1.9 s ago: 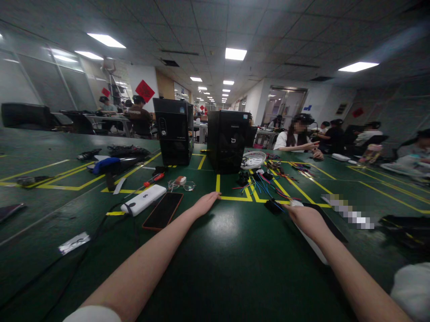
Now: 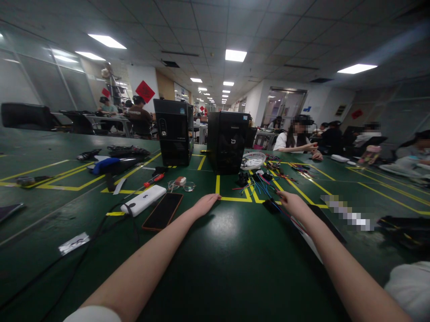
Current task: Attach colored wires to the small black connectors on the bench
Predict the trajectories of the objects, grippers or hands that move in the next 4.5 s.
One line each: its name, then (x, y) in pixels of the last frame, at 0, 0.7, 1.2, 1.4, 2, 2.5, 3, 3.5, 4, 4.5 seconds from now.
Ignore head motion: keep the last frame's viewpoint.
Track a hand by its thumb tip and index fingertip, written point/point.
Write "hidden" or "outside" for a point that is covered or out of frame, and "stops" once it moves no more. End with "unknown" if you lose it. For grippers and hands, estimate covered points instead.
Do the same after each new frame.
small black connector: (271, 207) (271, 207) (267, 204) (239, 206) (219, 205) stops
bunch of short colored wires: (298, 224) (294, 221) (295, 215) (269, 213) (243, 209) (243, 209) (246, 210) stops
left hand: (218, 194)/(222, 198) (218, 193)/(222, 199) (218, 194)/(222, 199) (218, 194)/(222, 197) (216, 193)/(220, 189) stops
right hand: (281, 199)/(277, 191) (276, 198)/(271, 199) (264, 199)/(267, 202) (236, 207)/(239, 198) (217, 209)/(216, 196) (216, 210)/(217, 197) (220, 212)/(220, 198) (223, 210)/(223, 195) (222, 211)/(222, 205) (229, 208)/(223, 203)

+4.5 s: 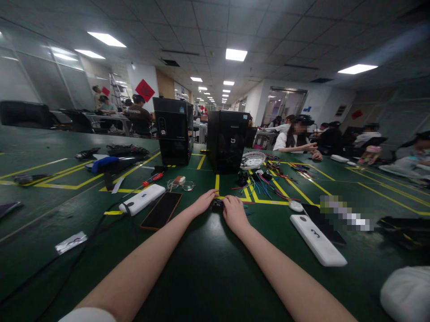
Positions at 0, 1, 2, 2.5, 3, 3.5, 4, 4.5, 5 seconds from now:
bunch of short colored wires: (245, 210) (248, 210) (245, 209) (249, 209) (249, 209) (249, 209) (245, 209) (230, 213) (231, 212)
left hand: (214, 193)/(219, 190) (222, 211)/(225, 202) (220, 206)/(220, 197) (223, 212)/(225, 202) (223, 212)/(225, 201) (223, 211)/(225, 201) (220, 205)/(221, 197) (222, 209)/(223, 200) (222, 209)/(223, 201)
right hand: (226, 207)/(221, 202) (224, 206)/(221, 205) (219, 210)/(219, 209) (225, 203)/(224, 202) (227, 202)/(225, 201) (230, 198)/(228, 198) (219, 209)/(218, 208) (228, 203)/(227, 203) (229, 202)/(227, 204)

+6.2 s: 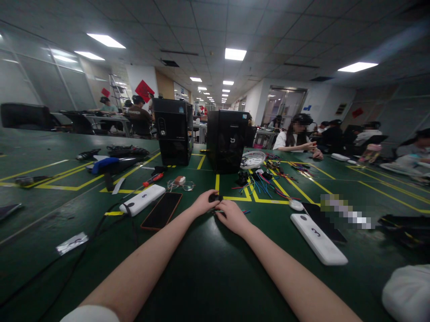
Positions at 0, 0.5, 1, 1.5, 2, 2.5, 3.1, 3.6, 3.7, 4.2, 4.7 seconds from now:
small black connector: (215, 198) (217, 201) (217, 202) (217, 202) (217, 202) (222, 203) (258, 205) (279, 207) (280, 207) (279, 207) (282, 209)
bunch of short colored wires: (235, 212) (223, 216) (221, 215) (221, 216) (221, 213) (224, 212) (261, 199) (283, 196) stops
left hand: (218, 202)/(219, 192) (217, 195)/(219, 192) (216, 192)/(218, 191) (216, 191)/(219, 192) (211, 189)/(213, 191) (216, 192)/(219, 194) (216, 195)/(207, 200) stops
right hand: (218, 214)/(216, 211) (228, 219)/(227, 216) (229, 214)/(223, 212) (225, 213)/(223, 212) (225, 212)/(221, 198) (225, 211)/(223, 200) (260, 201)/(261, 201) (280, 197)/(284, 201) (286, 195)/(289, 199) (275, 203)/(283, 205) (285, 200)/(282, 196)

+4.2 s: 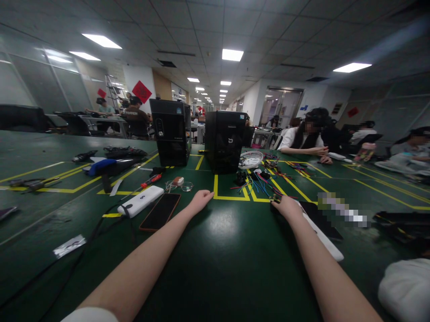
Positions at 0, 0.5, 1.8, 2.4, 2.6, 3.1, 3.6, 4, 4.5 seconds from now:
bunch of short colored wires: (277, 198) (280, 196) (288, 212) (290, 218) (290, 218) (293, 219) (296, 221) (297, 222) (294, 220)
right hand: (272, 202)/(279, 203) (281, 198)/(278, 194) (283, 201)/(281, 201) (288, 201)/(286, 199) (289, 202)/(287, 199) (287, 204)/(283, 204) (285, 200)/(286, 201) (290, 205)/(285, 202) (289, 207)/(284, 208)

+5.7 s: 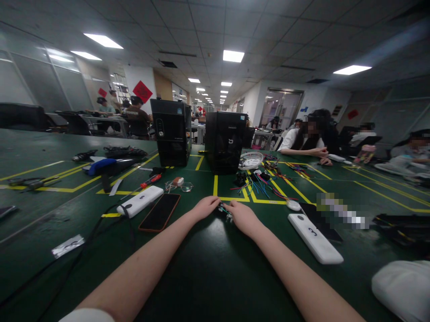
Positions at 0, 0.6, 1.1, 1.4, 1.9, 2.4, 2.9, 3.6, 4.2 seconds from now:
small black connector: (221, 211) (219, 209) (214, 207) (217, 207) (216, 206) (217, 205) (216, 203) (216, 201) (219, 205)
bunch of short colored wires: (230, 216) (228, 211) (244, 216) (247, 216) (247, 215) (248, 211) (247, 206) (245, 210) (236, 211)
left hand: (220, 200)/(221, 206) (218, 199)/(216, 203) (215, 196)/(214, 203) (217, 198)/(216, 204) (215, 196)/(217, 202) (220, 211)/(221, 203) stops
right hand: (232, 212)/(223, 207) (227, 208)/(218, 204) (219, 213)/(216, 203) (222, 210)/(218, 205) (224, 212)/(219, 204) (225, 209)/(222, 204) (223, 203)/(220, 202) (222, 207)/(222, 206) (228, 203)/(227, 204)

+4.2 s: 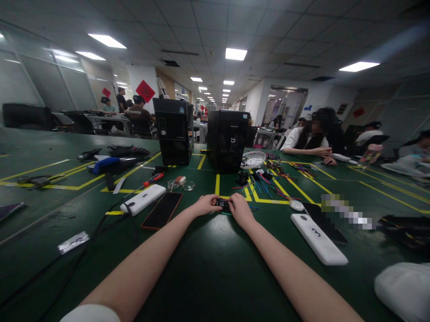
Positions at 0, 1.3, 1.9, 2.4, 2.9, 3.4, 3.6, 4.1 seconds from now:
right hand: (230, 202)/(229, 203) (232, 201)/(229, 203) (222, 210)/(219, 210) (224, 206)/(221, 204) (223, 198)/(221, 196) stops

